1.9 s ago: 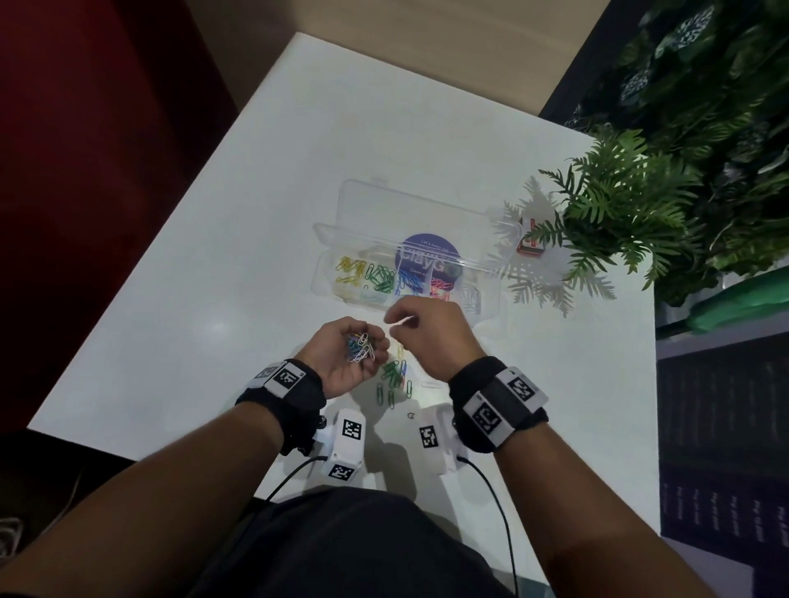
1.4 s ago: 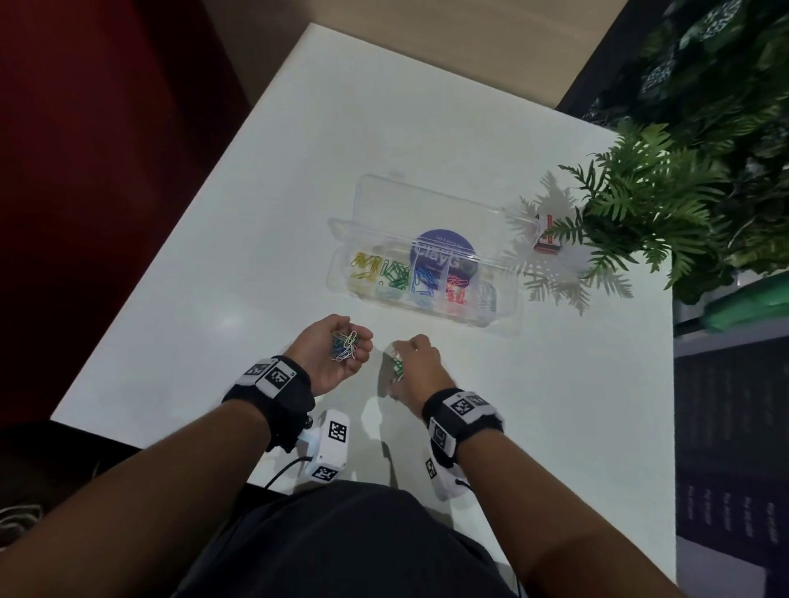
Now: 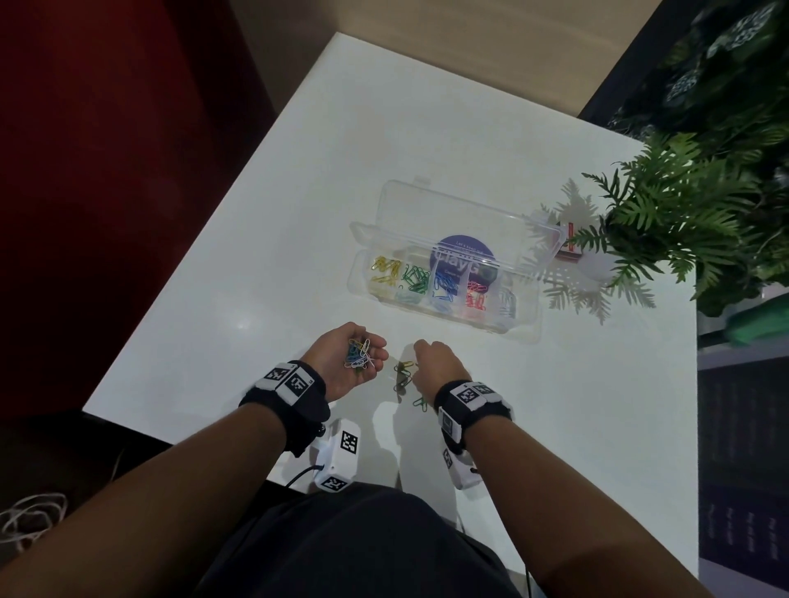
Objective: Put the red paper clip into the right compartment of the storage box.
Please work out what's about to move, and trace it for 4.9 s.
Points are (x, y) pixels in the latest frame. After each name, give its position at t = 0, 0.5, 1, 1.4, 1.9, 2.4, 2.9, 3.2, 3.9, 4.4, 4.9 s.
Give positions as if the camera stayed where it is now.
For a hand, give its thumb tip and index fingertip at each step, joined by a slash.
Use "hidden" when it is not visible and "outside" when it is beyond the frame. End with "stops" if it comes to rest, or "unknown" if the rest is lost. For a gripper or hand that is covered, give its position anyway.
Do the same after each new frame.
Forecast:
bunch of colored paper clips: (359, 353) (384, 359) (349, 351) (348, 351) (349, 351) (349, 351) (384, 354) (384, 353) (387, 356) (398, 358) (384, 357)
left hand: (365, 332)/(381, 345) (395, 334)/(405, 346) (360, 333)/(365, 346) (358, 331)/(364, 346) (343, 317)/(369, 342) (339, 312)/(372, 339) (390, 326)/(404, 342) (394, 332)/(406, 349) (394, 331)/(408, 351) (404, 332)/(421, 353) (391, 330)/(409, 352)
right hand: (424, 367)/(420, 354) (394, 342)/(401, 335) (409, 374)/(403, 367) (418, 378)/(403, 372) (410, 374)/(405, 368) (402, 373)/(405, 361) (395, 339)/(398, 331) (447, 406)/(455, 375) (462, 399)/(454, 393) (441, 360)/(435, 352) (442, 389)/(434, 389)

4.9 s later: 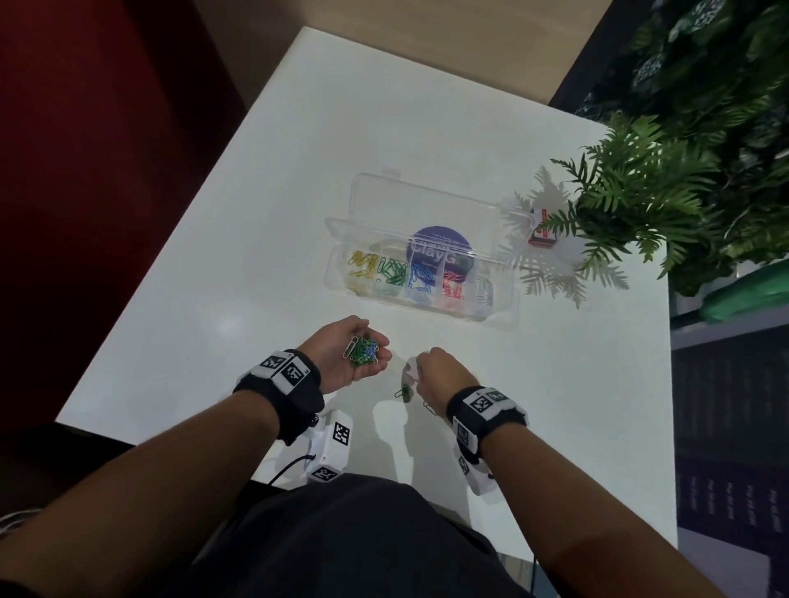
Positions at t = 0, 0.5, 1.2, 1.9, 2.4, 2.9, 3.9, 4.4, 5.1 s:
bunch of colored paper clips: (361, 350) (370, 351) (385, 361) (364, 356) (349, 355) (345, 354) (341, 343) (335, 338) (358, 308)
red paper clip: (415, 374) (425, 391) (444, 422) hidden hidden hidden hidden hidden hidden
small cluster of green paper clips: (403, 393) (403, 393) (403, 393) (403, 393) (402, 394) (397, 386) (387, 382) hidden hidden
left hand: (367, 323)/(386, 344) (377, 324)/(394, 346) (398, 335)/(406, 355) (377, 332)/(384, 353) (362, 331)/(370, 351) (358, 331)/(364, 349) (352, 319)/(360, 336) (347, 316)/(355, 332) (361, 284)/(381, 298)
right hand: (423, 380)/(416, 380) (436, 405)/(437, 406) (408, 355)/(413, 353) (440, 415)/(439, 417) (415, 391)/(397, 398) (415, 385)/(411, 393) (403, 396)/(385, 393) (397, 363)/(397, 364) (467, 267)/(462, 270)

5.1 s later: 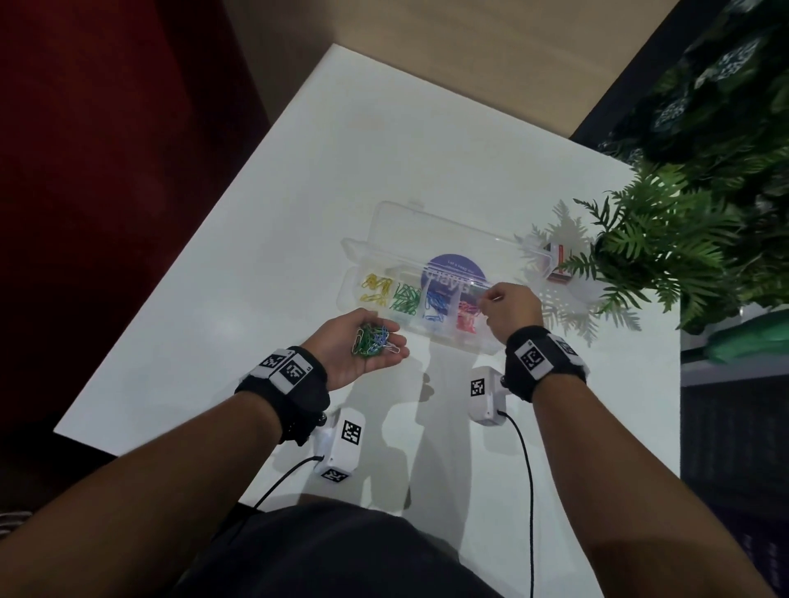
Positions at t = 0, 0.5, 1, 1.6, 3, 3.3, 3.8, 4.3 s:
bunch of colored paper clips: (372, 339) (400, 343) (389, 328) (386, 308) (374, 293) (369, 294) (366, 298) (379, 294)
left hand: (378, 315)/(397, 331) (401, 318)/(430, 331) (393, 298)/(422, 312) (391, 284)/(414, 293) (366, 255)/(406, 281) (367, 257)/(401, 277) (368, 261)/(405, 282) (371, 259)/(408, 280)
right hand: (484, 302)/(478, 305) (444, 320)/(441, 316) (387, 337)/(377, 316) (399, 295)/(396, 294) (389, 283)/(401, 284) (385, 295)/(370, 287) (383, 301)/(372, 297) (406, 281)/(407, 276)

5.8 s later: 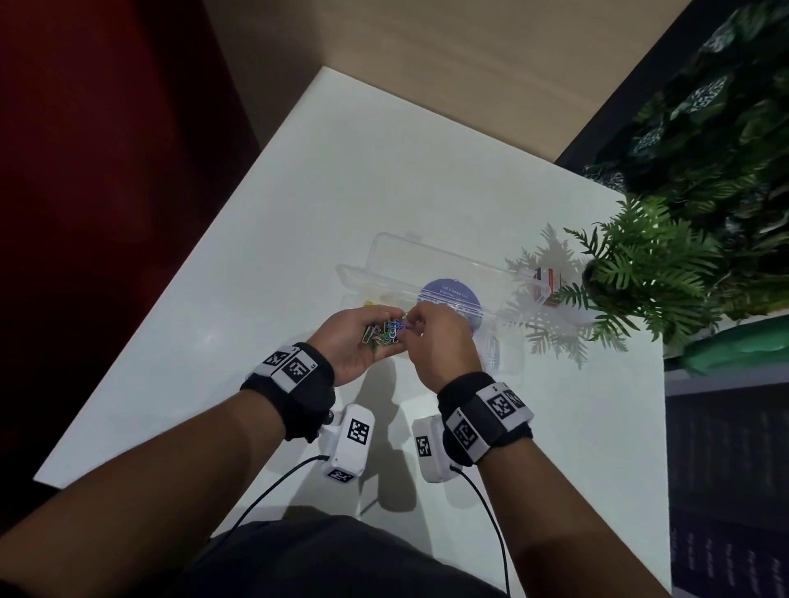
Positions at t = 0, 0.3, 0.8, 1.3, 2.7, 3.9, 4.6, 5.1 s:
bunch of colored paper clips: (382, 332) (386, 332) (389, 336) (387, 338) (388, 339) (390, 355) (364, 347) (357, 344)
left hand: (392, 315)/(403, 317) (393, 317)/(404, 315) (398, 317)/(406, 320) (398, 316)/(408, 320) (381, 304)/(414, 325) (370, 284)/(428, 332) (337, 292)/(387, 337) (326, 282)/(390, 328)
right hand: (403, 327)/(406, 324) (407, 330)/(409, 325) (425, 323)/(424, 329) (427, 322)/(417, 323) (435, 310)/(430, 306) (389, 331)/(388, 332) (389, 288)/(386, 290) (360, 321)/(349, 321)

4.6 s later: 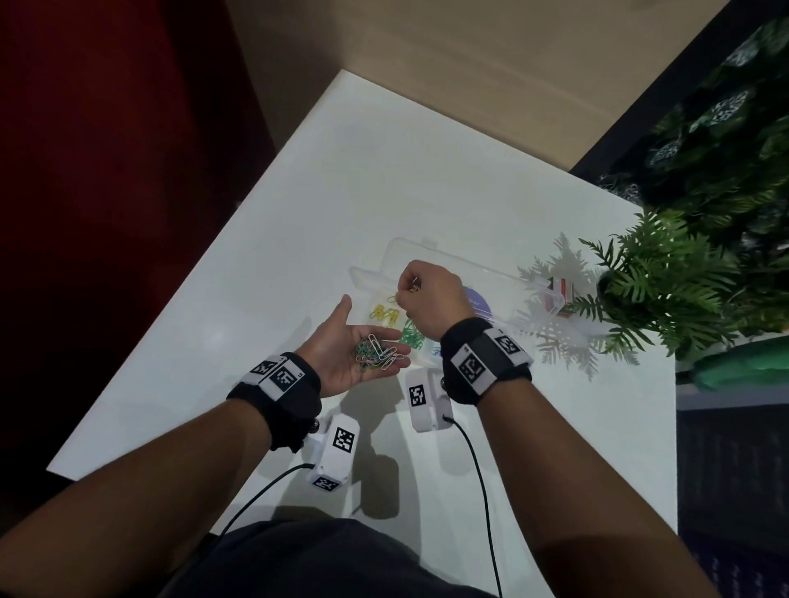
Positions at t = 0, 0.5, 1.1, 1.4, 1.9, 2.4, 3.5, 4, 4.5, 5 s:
bunch of colored paper clips: (376, 351) (369, 348) (373, 355) (390, 356) (385, 347) (390, 340) (401, 355) (404, 357) (401, 353) (400, 360)
left hand: (352, 296)/(399, 342) (341, 285)/(402, 333) (352, 288)/(411, 338) (360, 289)/(420, 338) (356, 288)/(406, 334) (363, 286)/(413, 326) (393, 297)/(431, 341) (408, 310)/(434, 347) (407, 344)/(423, 338) (405, 351)/(424, 347)
right hand: (403, 293)/(401, 295) (374, 326)/(363, 325) (375, 353)/(363, 349) (388, 333)/(383, 336) (438, 312)/(436, 323) (415, 330)/(410, 328) (415, 342)/(416, 345) (425, 339)/(429, 348) (421, 359)/(409, 339) (421, 361)/(410, 352)

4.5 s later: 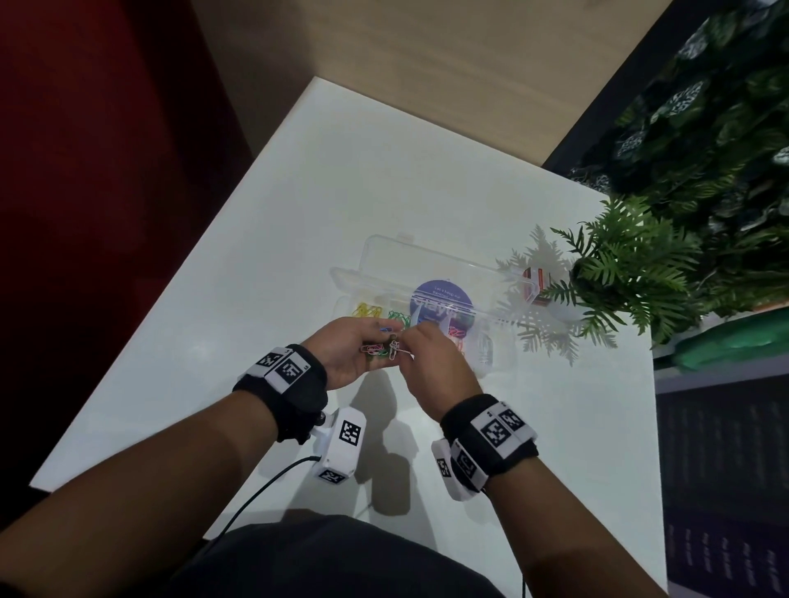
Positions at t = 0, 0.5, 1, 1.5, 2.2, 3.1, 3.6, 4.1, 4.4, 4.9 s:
bunch of colored paper clips: (382, 346) (382, 353) (388, 354) (397, 340) (409, 342) (400, 344) (390, 352) (371, 337) (352, 333) (342, 326)
left hand: (387, 337)/(404, 331) (386, 344)/(405, 340) (396, 344)/(414, 342) (404, 319)/(422, 328) (405, 310)/(433, 328) (398, 304)/(430, 331) (404, 328)/(422, 341) (381, 315)/(402, 326) (362, 307)/(383, 321) (342, 296)/(370, 311)
right hand: (401, 350)/(389, 332) (402, 353)/(391, 345) (438, 344)/(438, 355) (484, 335)/(487, 329) (430, 349)/(431, 349) (454, 327)/(455, 322) (418, 342)/(412, 340) (403, 331)/(395, 330) (398, 321)/(394, 325) (386, 303)/(382, 298)

